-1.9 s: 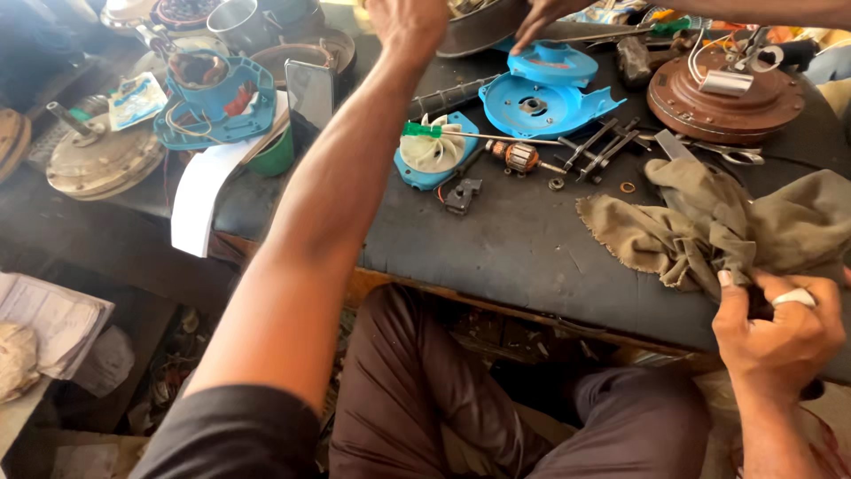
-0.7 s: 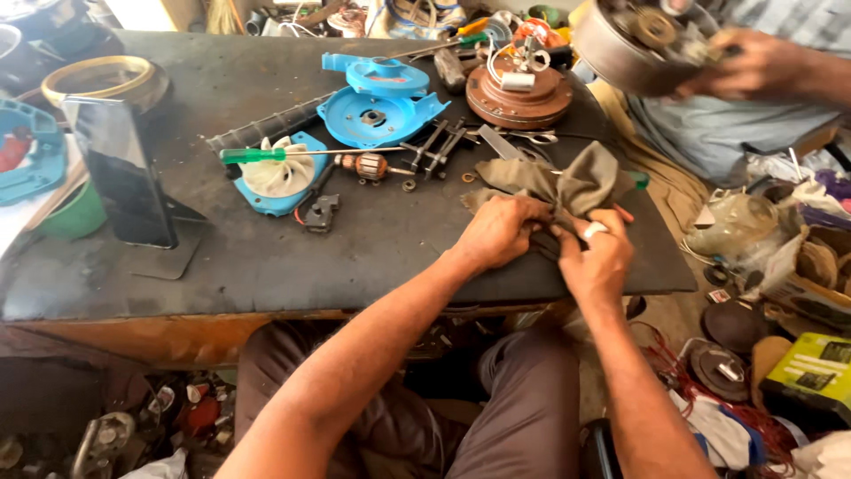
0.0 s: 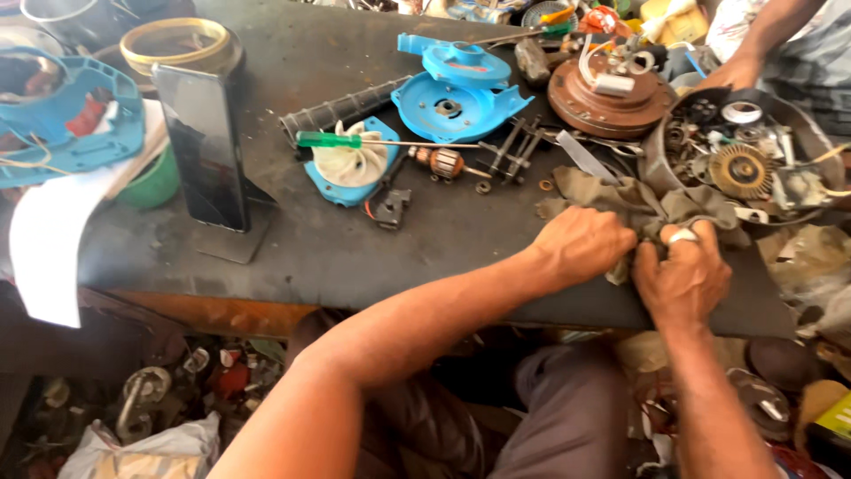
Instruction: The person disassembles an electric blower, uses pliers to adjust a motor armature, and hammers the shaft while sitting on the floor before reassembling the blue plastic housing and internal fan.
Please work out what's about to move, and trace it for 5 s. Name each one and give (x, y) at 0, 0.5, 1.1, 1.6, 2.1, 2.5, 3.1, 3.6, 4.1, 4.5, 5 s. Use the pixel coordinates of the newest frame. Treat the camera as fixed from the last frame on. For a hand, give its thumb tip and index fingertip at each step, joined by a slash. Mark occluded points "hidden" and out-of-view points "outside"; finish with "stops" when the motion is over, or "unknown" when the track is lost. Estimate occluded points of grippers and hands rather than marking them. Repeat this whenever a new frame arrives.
olive-brown cloth rag: (645, 210) (635, 167) (552, 161) stops
copper-wound motor armature: (445, 162) (445, 162) (458, 159) (461, 105) (485, 165) (462, 142) (466, 145) (478, 142) (482, 144) stops
small steel ball bearing: (483, 188) (483, 188) (483, 188) (483, 188) (483, 188) (483, 188) (497, 142) (512, 95) (495, 118) (496, 123) (494, 128)
left hand: (612, 246)/(610, 246) (447, 73)/(445, 56) (444, 179)/(469, 147) (461, 142)/(467, 98) (477, 190)/(483, 159) (454, 168)/(458, 139) (456, 169)/(463, 137) (475, 167)/(474, 135) (476, 169)/(475, 136) stops
right hand: (649, 246)/(667, 248) (644, 223)/(664, 220) (510, 181)/(494, 147) (493, 187)/(480, 163) (521, 138)/(516, 129) (503, 172)/(489, 146) (495, 166)/(487, 142) (517, 102)/(512, 79) (500, 124)/(497, 101) (499, 129)/(489, 108) (495, 129)/(487, 115)

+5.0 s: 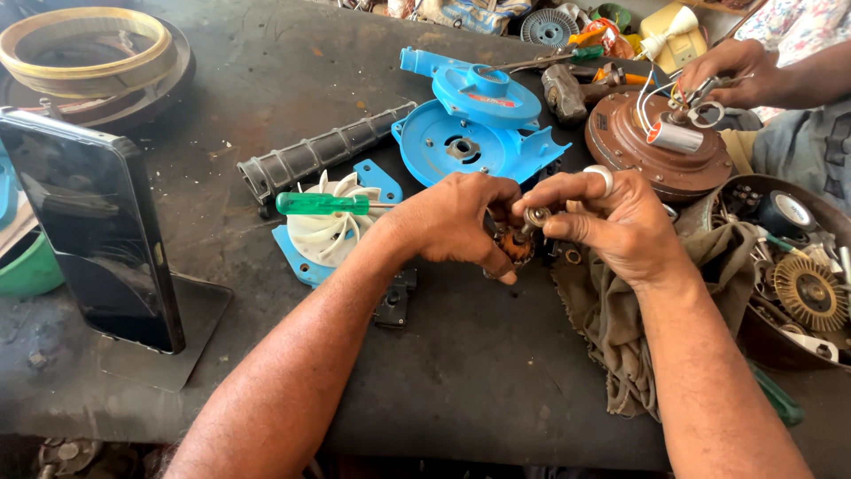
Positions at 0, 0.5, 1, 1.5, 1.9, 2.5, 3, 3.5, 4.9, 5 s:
olive-brown cloth rag: (638, 309) (638, 309) (638, 309) (638, 309) (638, 309) (624, 314) (711, 355) stops
copper-wound motor armature: (516, 245) (515, 243) (518, 252) (523, 255) (528, 253) (530, 266) (533, 282) (535, 278) (552, 272) (551, 270)
small steel ball bearing: (536, 216) (535, 212) (538, 227) (540, 237) (541, 233) (547, 244) (554, 262) (552, 269) (574, 247) (574, 249)
left hand: (505, 280)/(510, 220) (507, 281)/(507, 222) (514, 295)/(505, 232) (524, 298)/(503, 237) (525, 297)/(509, 237) (527, 301)/(525, 249) (525, 322)/(529, 263) (527, 325)/(528, 267) (561, 302)/(531, 251) (558, 302)/(532, 251)
right hand: (546, 228)/(535, 205) (543, 226)/(535, 200) (545, 247)/(534, 220) (545, 257)/(533, 230) (558, 255)/(556, 188) (607, 313)/(619, 301) (543, 270)/(545, 247) (533, 282)/(553, 258) (630, 256)/(581, 236) (643, 259)/(597, 242)

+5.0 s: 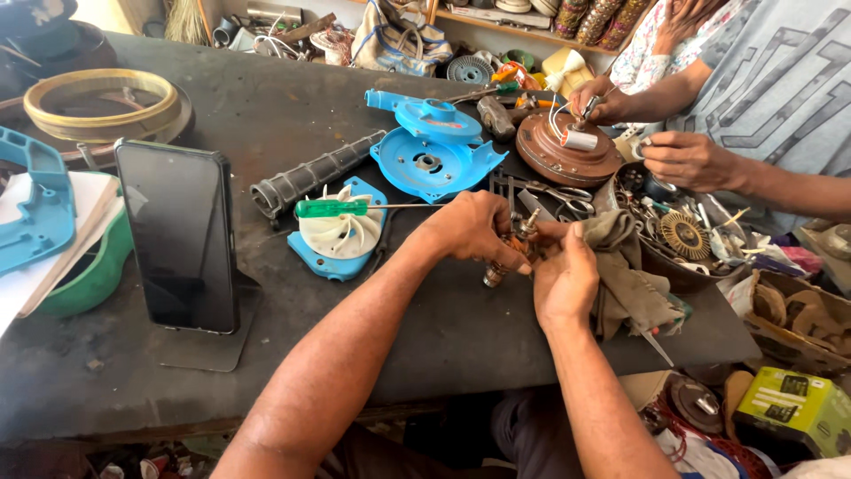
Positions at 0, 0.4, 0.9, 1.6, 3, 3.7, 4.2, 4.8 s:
olive-brown cloth rag: (625, 275) (625, 275) (577, 270) (532, 265) (537, 249) (515, 236) (491, 281) (491, 281)
copper-wound motor armature: (511, 249) (556, 269) (526, 304) (483, 281) (486, 273) (464, 263) (447, 248) (450, 250)
small steel ball bearing: (527, 228) (580, 251) (538, 260) (483, 273) (481, 267) (459, 257) (451, 240) (456, 241)
red-handled pliers: hidden hidden hidden (571, 280) (571, 280) (571, 280) (571, 280) (640, 275)
left hand: (521, 273)/(492, 236) (557, 297)/(550, 256) (525, 322)/(544, 279) (469, 315)/(463, 277) (476, 315)/(477, 271) (456, 308)/(457, 256) (438, 293)/(453, 238) (440, 293)/(459, 239)
right hand: (580, 228)/(543, 220) (591, 262)/(587, 251) (514, 304)/(521, 286) (513, 305)/(520, 300) (510, 296)/(527, 275) (509, 283)/(511, 258) (590, 293)/(587, 282) (601, 171)/(583, 163)

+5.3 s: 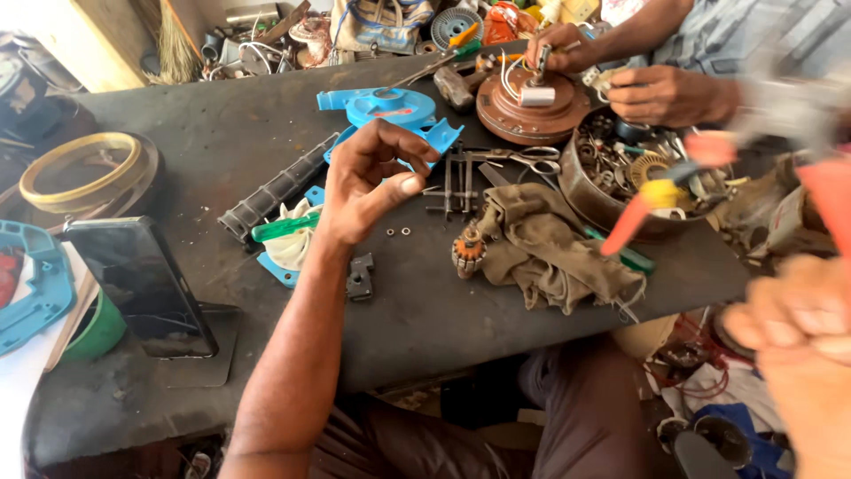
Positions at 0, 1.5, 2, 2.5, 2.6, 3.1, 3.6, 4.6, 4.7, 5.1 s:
red-handled pliers: (725, 160) (402, 131) (395, 137) (377, 129) (369, 126) (361, 129) (455, 256) (483, 309) (485, 307) (494, 316)
hammer with black-taped wooden handle: (461, 87) (518, 107) hidden hidden hidden (750, 189) outside outside outside outside
left hand: (428, 189)/(429, 156) (430, 187)/(429, 143) (424, 183)/(422, 146) (405, 171)/(402, 134) (397, 169)/(395, 130) (377, 175)/(376, 125) (434, 336)/(460, 281) (437, 358)/(469, 313) (446, 349)/(470, 308) (473, 346)/(485, 297)
right hand: (831, 297)/(823, 303) (496, 108)/(521, 82) unknown

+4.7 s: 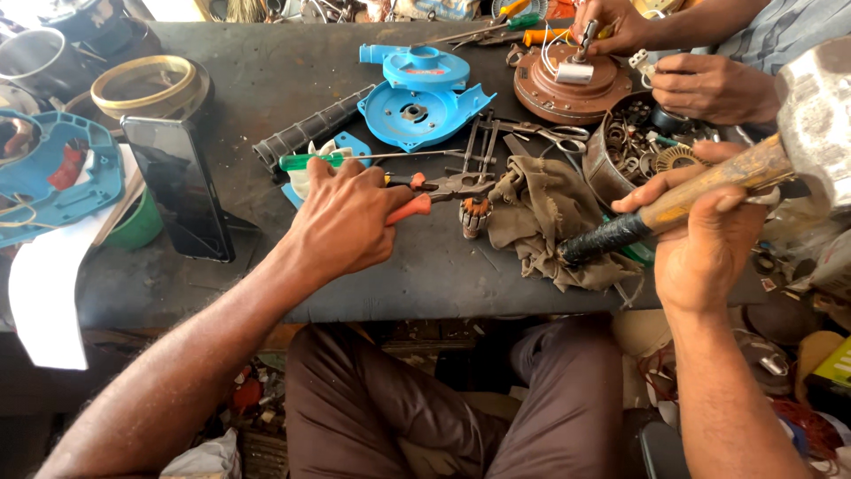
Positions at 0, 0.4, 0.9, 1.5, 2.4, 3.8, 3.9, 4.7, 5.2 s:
red-handled pliers: (425, 196) (429, 198) (429, 203) (430, 204) (429, 205) (429, 217) (426, 196) (441, 188) (438, 189)
hammer with black-taped wooden handle: (718, 186) (711, 170) (575, 234) (569, 210) (559, 221) (562, 223) (582, 206) (622, 246) (613, 233)
left hand: (391, 219)/(412, 191) (409, 212)/(421, 179) (415, 216)/(414, 195) (412, 220)/(417, 189) (408, 227)/(418, 191) (413, 227)/(418, 194) (409, 219)/(413, 192) (422, 207)/(428, 182) (421, 209)/(426, 172)
right hand: (725, 196)/(703, 161) (695, 156)/(676, 123) (546, 223)/(546, 170) (535, 202)/(526, 148) (512, 200)/(502, 166) (523, 205)/(521, 175) (554, 213)/(544, 164) (608, 258)/(601, 216) (598, 221)/(590, 160)

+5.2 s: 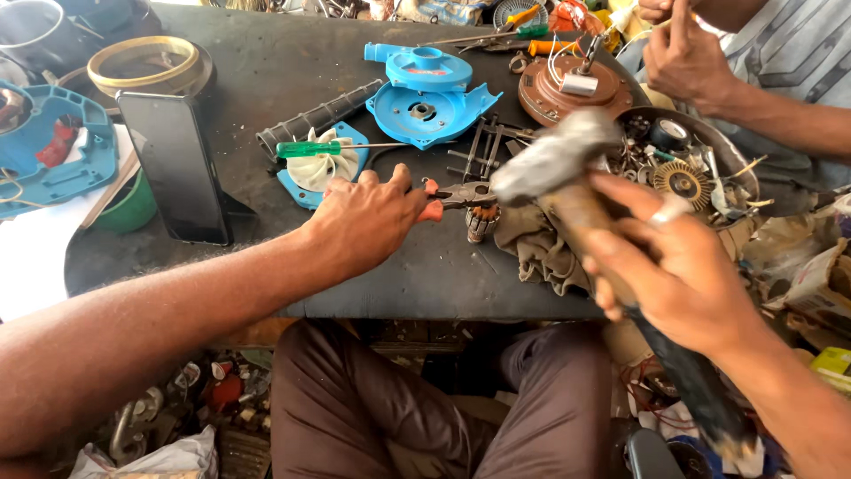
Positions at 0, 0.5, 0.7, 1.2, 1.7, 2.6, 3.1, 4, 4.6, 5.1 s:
copper-wound motor armature: (481, 217) (481, 217) (481, 217) (481, 217) (481, 217) (481, 217) (481, 217) (481, 217) (473, 202) (646, 301)
red-handled pliers: (436, 200) (438, 200) (430, 198) (424, 196) (424, 177) (436, 202) (441, 204) (426, 183) (424, 179) (488, 276)
hammer with black-taped wooden handle: (612, 259) (583, 230) (581, 222) (556, 238) (589, 255) (624, 261) (603, 202) (612, 252) (661, 295) (661, 295)
left hand: (417, 219)/(424, 182) (415, 220)/(425, 181) (409, 219)/(425, 181) (410, 215)/(417, 178) (398, 197)/(407, 178) (409, 218)/(429, 185) (412, 221)/(430, 187) (410, 201)/(419, 174) (388, 212)/(409, 190) (436, 330)/(493, 287)
right hand: (599, 246)/(592, 185) (555, 197)/(539, 146) (548, 197)/(534, 151) (538, 232)/(524, 186) (583, 266)/(564, 228) (607, 245)/(609, 199) (576, 210)/(563, 152) (601, 254)/(602, 204) (456, 209)/(497, 159) (557, 269)/(617, 257)

